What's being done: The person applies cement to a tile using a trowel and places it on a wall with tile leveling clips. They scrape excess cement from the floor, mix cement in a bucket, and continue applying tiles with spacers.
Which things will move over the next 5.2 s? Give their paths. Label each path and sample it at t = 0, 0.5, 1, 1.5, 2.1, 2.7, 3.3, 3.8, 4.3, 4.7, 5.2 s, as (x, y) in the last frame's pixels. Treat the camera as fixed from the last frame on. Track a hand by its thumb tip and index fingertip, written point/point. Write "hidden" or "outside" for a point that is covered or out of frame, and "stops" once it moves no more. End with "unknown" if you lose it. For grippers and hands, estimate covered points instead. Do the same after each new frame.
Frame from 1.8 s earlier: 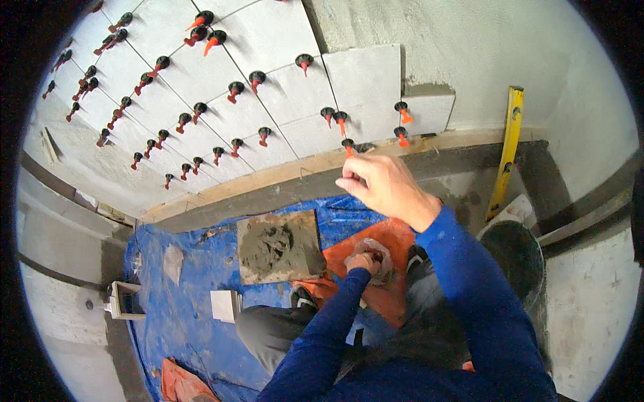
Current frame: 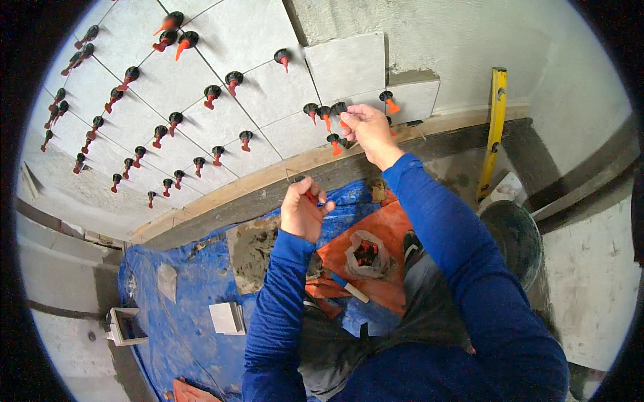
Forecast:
black and orange tile leveling clip: (341, 115) (338, 111) (338, 110) (339, 111) (338, 109) (337, 104) stops
black and orange tile leveling clip: (307, 191) (296, 99) (299, 96) (299, 96) (299, 96) (288, 172) (283, 222) (291, 219) (326, 171) (351, 139) (351, 137)
left hand: (306, 184)/(311, 183) (318, 92)/(288, 101) (323, 87)/(293, 98) (323, 87)/(293, 98) (324, 87)/(295, 96) (310, 156)/(289, 171) (301, 207)/(292, 220) (300, 201)/(308, 221) (330, 169)/(336, 179) (329, 115)/(350, 114) (334, 111)/(342, 111)
right hand: (342, 115)/(344, 112) (337, 114)/(340, 111) (337, 113)/(340, 111) (339, 114)/(342, 112) (338, 112)/(341, 111) (339, 117)/(346, 102) (339, 110)/(349, 113) (338, 109)/(346, 114) (338, 109)/(348, 117) (335, 102)/(347, 111) (339, 100)/(340, 113)

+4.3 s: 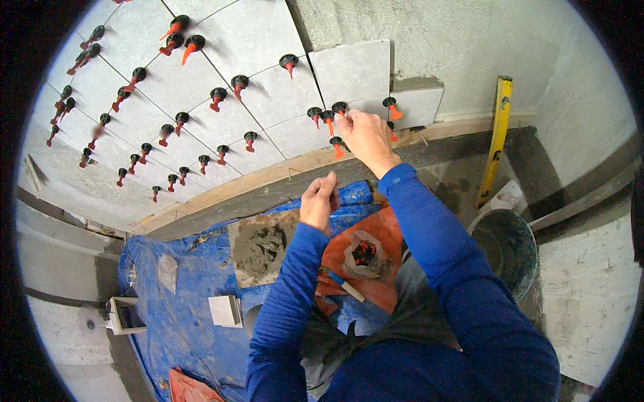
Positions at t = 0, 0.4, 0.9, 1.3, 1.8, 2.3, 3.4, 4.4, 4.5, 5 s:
black and orange tile leveling clip: (327, 176) (352, 145) (353, 143) (354, 143) (346, 142) hidden (354, 144) (346, 167) (333, 161) (327, 123)
left hand: (331, 174)/(336, 184) (332, 120)/(353, 120) (337, 117)/(345, 117) (337, 118)/(345, 120) (342, 122)/(352, 117) (342, 118)/(356, 112) (337, 121)/(347, 118) (330, 145)/(342, 144) (320, 147)/(330, 144) (313, 117)/(314, 109)
right hand: (341, 116)/(351, 123) (338, 108)/(350, 117) (343, 107)/(343, 119) (347, 107)/(345, 117) (339, 109)/(351, 113) (333, 109)/(349, 106) (346, 104)/(349, 115) (341, 101)/(354, 109) (334, 107)/(345, 113) (334, 129)/(335, 114)

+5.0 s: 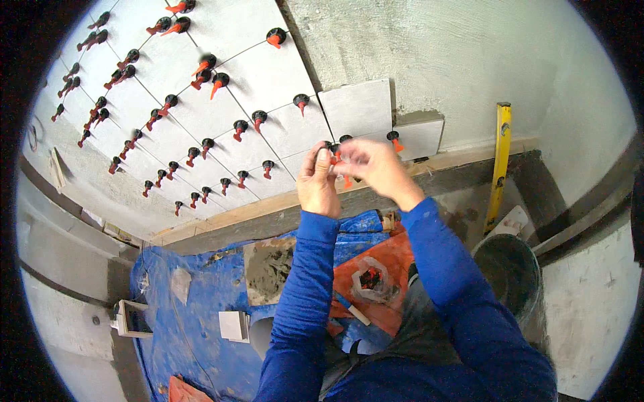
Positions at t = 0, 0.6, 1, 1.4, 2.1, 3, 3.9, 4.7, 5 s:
black and orange tile leveling clip: (334, 156) (308, 218) (318, 180) (328, 148) (332, 117) (324, 112) (336, 139) (340, 134) (339, 132)
left hand: (322, 150)/(323, 142) (297, 202)/(300, 197) (316, 173)/(312, 166) (324, 148)/(318, 142) (328, 119)/(332, 122) (317, 118)/(328, 116) (324, 134)/(343, 129) stops
right hand: (340, 162)/(341, 148) (378, 123)/(394, 97) (379, 122)/(395, 103) (338, 159)/(339, 159) (339, 127)/(342, 125) (323, 122)/(329, 118) (345, 144)/(345, 140) (346, 138)/(351, 133) (351, 135)/(348, 144)

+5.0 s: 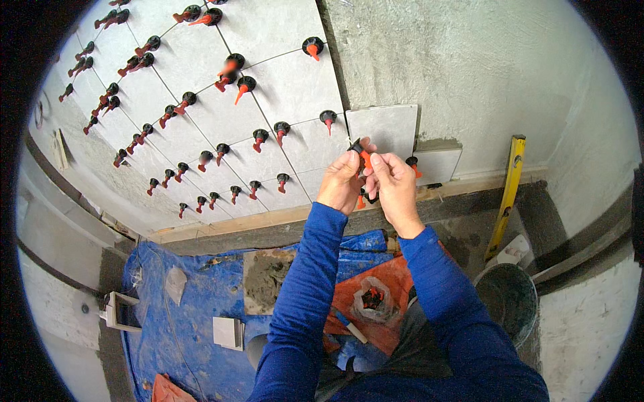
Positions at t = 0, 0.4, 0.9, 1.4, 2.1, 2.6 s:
black and orange tile leveling clip: (361, 154) (359, 152) (352, 137) (348, 128) stops
left hand: (350, 151)/(367, 146) (350, 147)/(367, 141) (341, 135)/(363, 132) (338, 130)/(357, 129) (338, 121)/(354, 130) (338, 123)/(347, 137)
right hand: (374, 158)/(369, 167) (368, 160)/(364, 166) (358, 149)/(363, 148) (351, 136)/(357, 144) (357, 134)/(350, 138) (356, 135)/(346, 142)

